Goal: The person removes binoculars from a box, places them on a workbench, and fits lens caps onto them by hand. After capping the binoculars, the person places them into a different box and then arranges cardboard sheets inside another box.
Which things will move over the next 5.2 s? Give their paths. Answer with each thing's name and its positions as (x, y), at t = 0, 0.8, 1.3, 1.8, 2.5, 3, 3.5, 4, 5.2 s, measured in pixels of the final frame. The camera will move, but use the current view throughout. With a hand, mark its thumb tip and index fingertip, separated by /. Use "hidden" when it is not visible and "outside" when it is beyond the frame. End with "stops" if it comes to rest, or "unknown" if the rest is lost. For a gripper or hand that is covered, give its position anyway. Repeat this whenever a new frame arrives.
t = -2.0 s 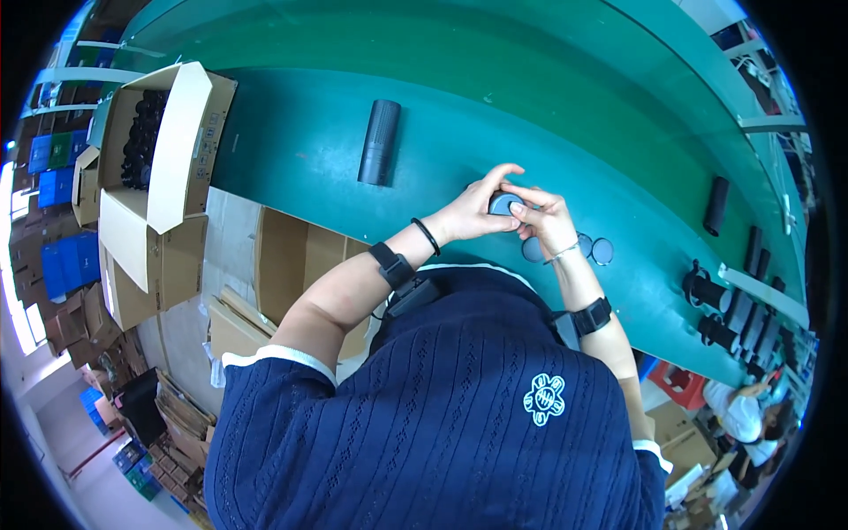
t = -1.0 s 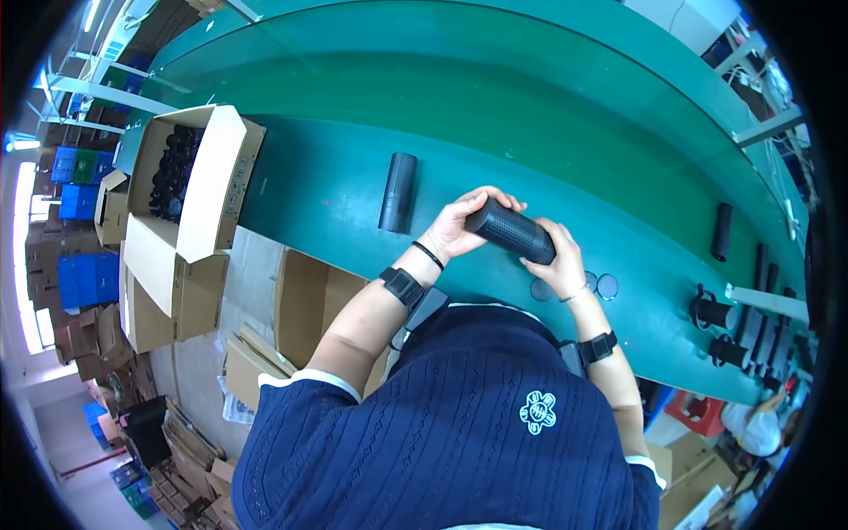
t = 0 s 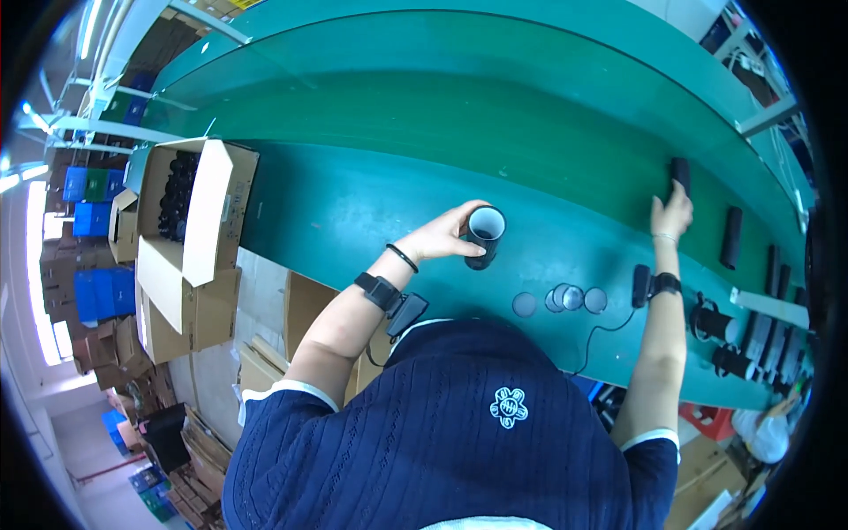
black tube: (680, 178) (689, 198) stops
black tube: (484, 237) (465, 251) (479, 288) (480, 287) (488, 286) (487, 269) (484, 280) stops
round black lens cap: (525, 305) (525, 302) (525, 251) (540, 254) (527, 273) (528, 272) (498, 275) (498, 273) (485, 278)
left hand: (486, 254)/(496, 208) (478, 249)/(483, 214) (492, 306)/(520, 264) (493, 307)/(522, 266) (495, 307)/(520, 277) (497, 290)/(510, 247) (501, 301)/(516, 256) (510, 292)/(518, 262) (496, 296)/(504, 235)
right hand: (660, 196)/(676, 180) (536, 316)/(527, 287) (525, 266)/(538, 233) (564, 247)/(533, 240) (546, 264)/(525, 249) (530, 291)/(534, 250) (508, 295)/(505, 262) (511, 292)/(502, 261) (485, 266)/(479, 256)

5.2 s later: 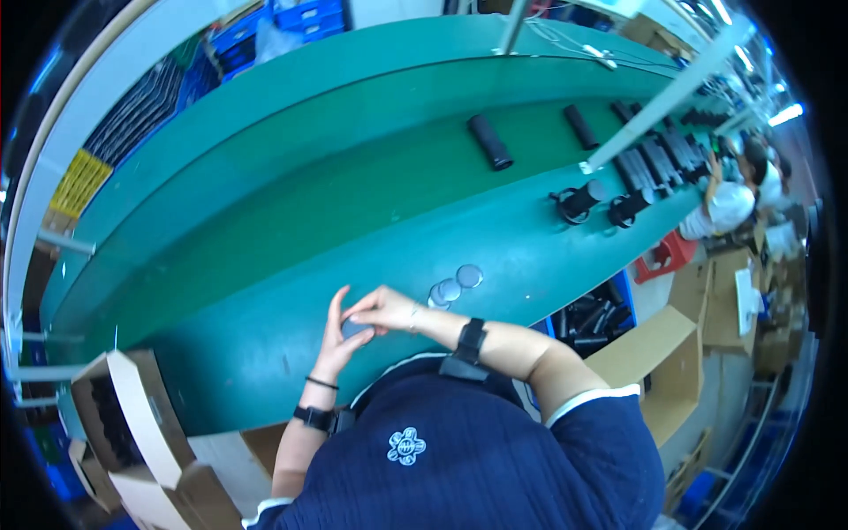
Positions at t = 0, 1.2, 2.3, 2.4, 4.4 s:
black tube: (355, 329) (539, 125) hidden hidden hidden
flat cardboard sheet: hidden hidden (584, 380) (576, 373) outside
left hand: (375, 334)/(349, 287) (341, 326)/(343, 325) (565, 383)/(564, 383) (568, 387)/(567, 387) outside
right hand: (353, 320)/(345, 317) (519, 144)/(527, 132) (572, 428)/(567, 427) (561, 424)/(557, 424) outside

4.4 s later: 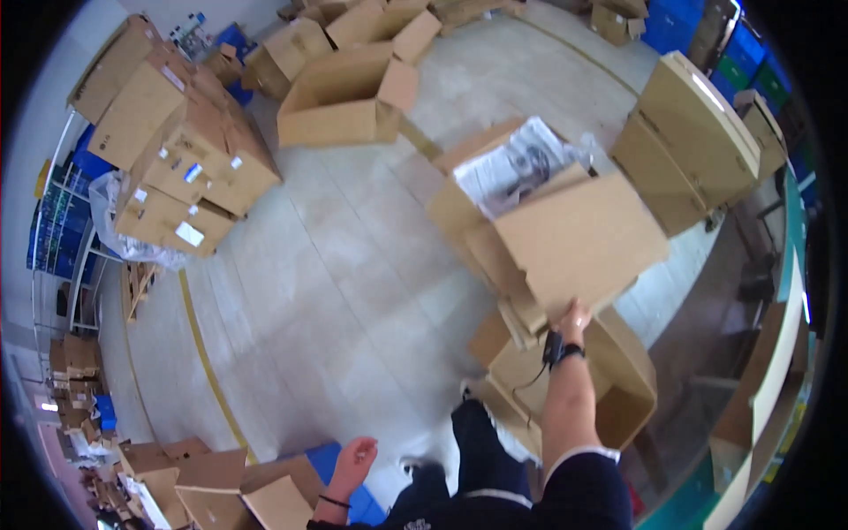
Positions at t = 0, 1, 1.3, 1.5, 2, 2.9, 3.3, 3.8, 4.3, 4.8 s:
flat cardboard sheet: (580, 242) (576, 246) (564, 251) (573, 258) (596, 394) (584, 385) (553, 364) (564, 370) (564, 370) (594, 358)
stack of cardboard sheets: (550, 265) (574, 257) (562, 261) (571, 268) (590, 391) (582, 389) (550, 367) (562, 373) (562, 373) (593, 360)
open cardboard box: (576, 382) (576, 382) (576, 382) (576, 382) (576, 382) (576, 382) (576, 382) (576, 382) (572, 368) (606, 358)
left hand: (375, 449)/(375, 443) (527, 278)/(504, 289) (518, 286)/(494, 289) (515, 284)/(514, 290) (533, 381)/(533, 372) (555, 379)/(561, 369) (495, 369)/(499, 366) (489, 377)/(492, 373) (475, 381)/(477, 377) (439, 400)/(440, 396)
right hand: (575, 295)/(583, 294) (572, 306)/(597, 333) (573, 312)/(582, 332) (572, 314)/(576, 316) (522, 452)/(523, 448) (546, 397)/(534, 404) (506, 392)/(508, 394) (519, 395)/(520, 398) (508, 356)/(520, 346) (549, 384)/(553, 368)

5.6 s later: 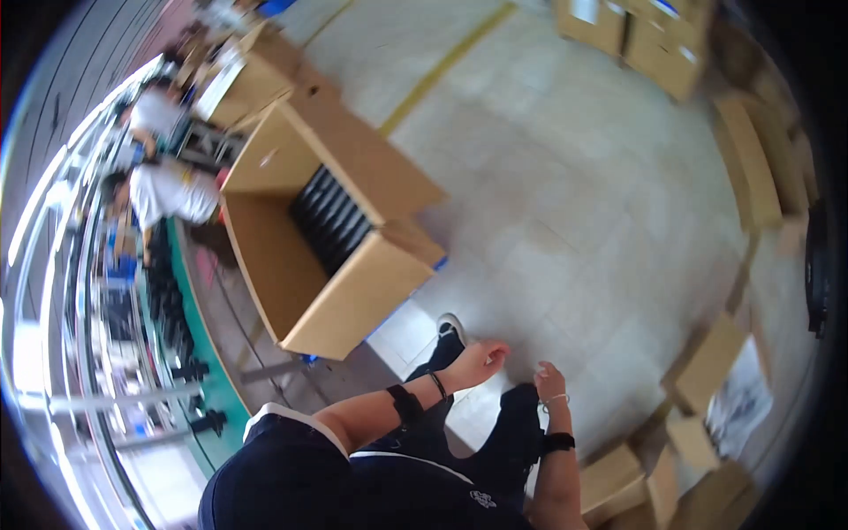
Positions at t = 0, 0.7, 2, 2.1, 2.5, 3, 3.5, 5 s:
bunch of black tubes: hidden (332, 244) (389, 243) (389, 245) (389, 242) (378, 235) (342, 221) (228, 373)
left hand: (502, 360)/(506, 353) (306, 228)/(314, 230) (378, 258)/(399, 268) (380, 256)/(401, 269) (383, 244)/(401, 267) (362, 242)/(371, 254) (323, 230)/(332, 240) (205, 408)/(230, 390)
right hand: (538, 374)/(540, 363) (224, 180)/(227, 178) (373, 213)/(362, 211) (374, 214)/(364, 212) (374, 223)/(378, 220) (367, 223)/(383, 219) (340, 206)/(353, 207) (231, 338)/(245, 337)

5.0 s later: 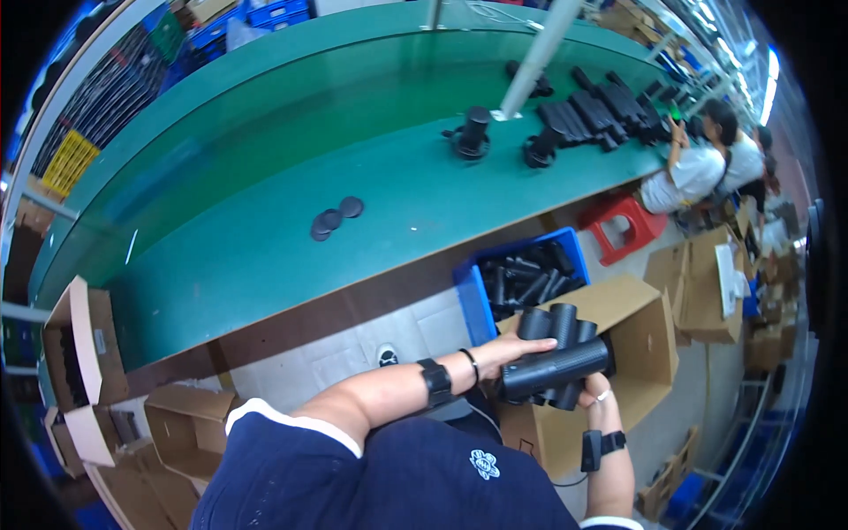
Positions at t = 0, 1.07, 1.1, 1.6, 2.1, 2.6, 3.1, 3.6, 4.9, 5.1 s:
bunch of black tubes: (556, 358) (386, 165) (383, 166) (384, 171) (389, 153) stops
black tube: hidden (363, 181) (362, 181) (348, 188) (295, 161) (274, 185) (280, 185) (275, 180) (313, 101) (381, 79)
black tube: hidden (386, 162) (386, 161) (333, 143) (333, 143) (333, 143) (333, 143) (333, 143) (333, 143) (326, 150)
left hand: (553, 342)/(538, 321) (366, 166)/(366, 172) (368, 168)/(364, 172) (349, 173)/(343, 184) (320, 179)/(304, 159) (302, 198)/(279, 184) (304, 195)/(285, 184) (301, 197)/(282, 181) (277, 152)/(281, 161) (328, 150)/(302, 157)
right hand: (574, 354)/(563, 352) (398, 162)/(410, 158) (401, 163)/(414, 157) (419, 167)/(436, 143) (346, 166)/(347, 141) (292, 179)/(285, 179) (290, 178)/(285, 179) (292, 198)/(284, 170) (321, 134)/(334, 107) (379, 104)/(399, 83)

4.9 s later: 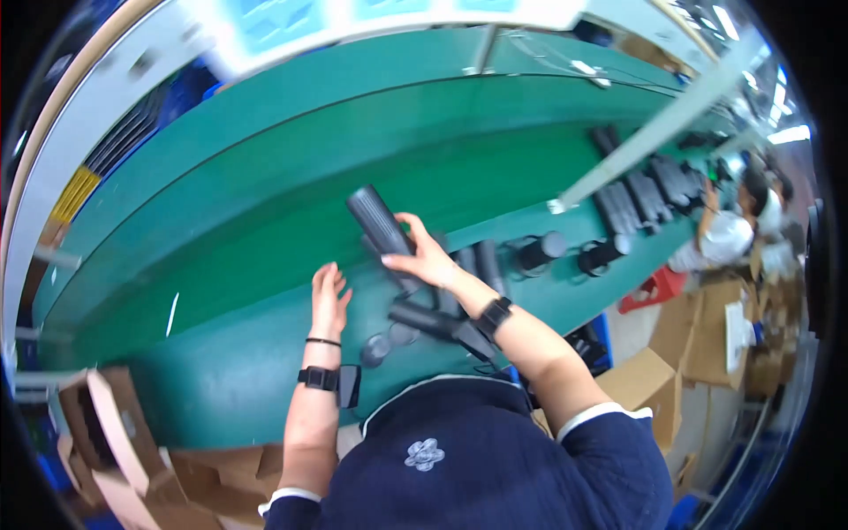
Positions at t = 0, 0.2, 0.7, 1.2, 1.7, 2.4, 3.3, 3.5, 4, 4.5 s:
black tube: (382, 228) (451, 166) (459, 187) stops
black tube: (395, 269) (386, 263) (354, 270) (332, 326) (325, 320) (322, 324) (326, 315) (323, 318) (330, 254) (449, 187)
left hand: (329, 266)/(330, 264) (383, 252)/(349, 250) (375, 281)/(343, 250) (352, 331)/(325, 304) (342, 320)/(326, 298) (341, 322)/(327, 299) (357, 320)/(330, 293) (353, 319)/(331, 294) (298, 287)/(310, 275) (402, 320)/(383, 305)
right hand: (388, 260)/(398, 215) (442, 197)/(463, 168) (406, 224)/(397, 219) (355, 311)/(340, 301) (340, 303)/(327, 297) (336, 305)/(325, 295) (340, 321)/(326, 291) (343, 309)/(328, 292) (360, 270)/(347, 222) (422, 231)/(422, 213)

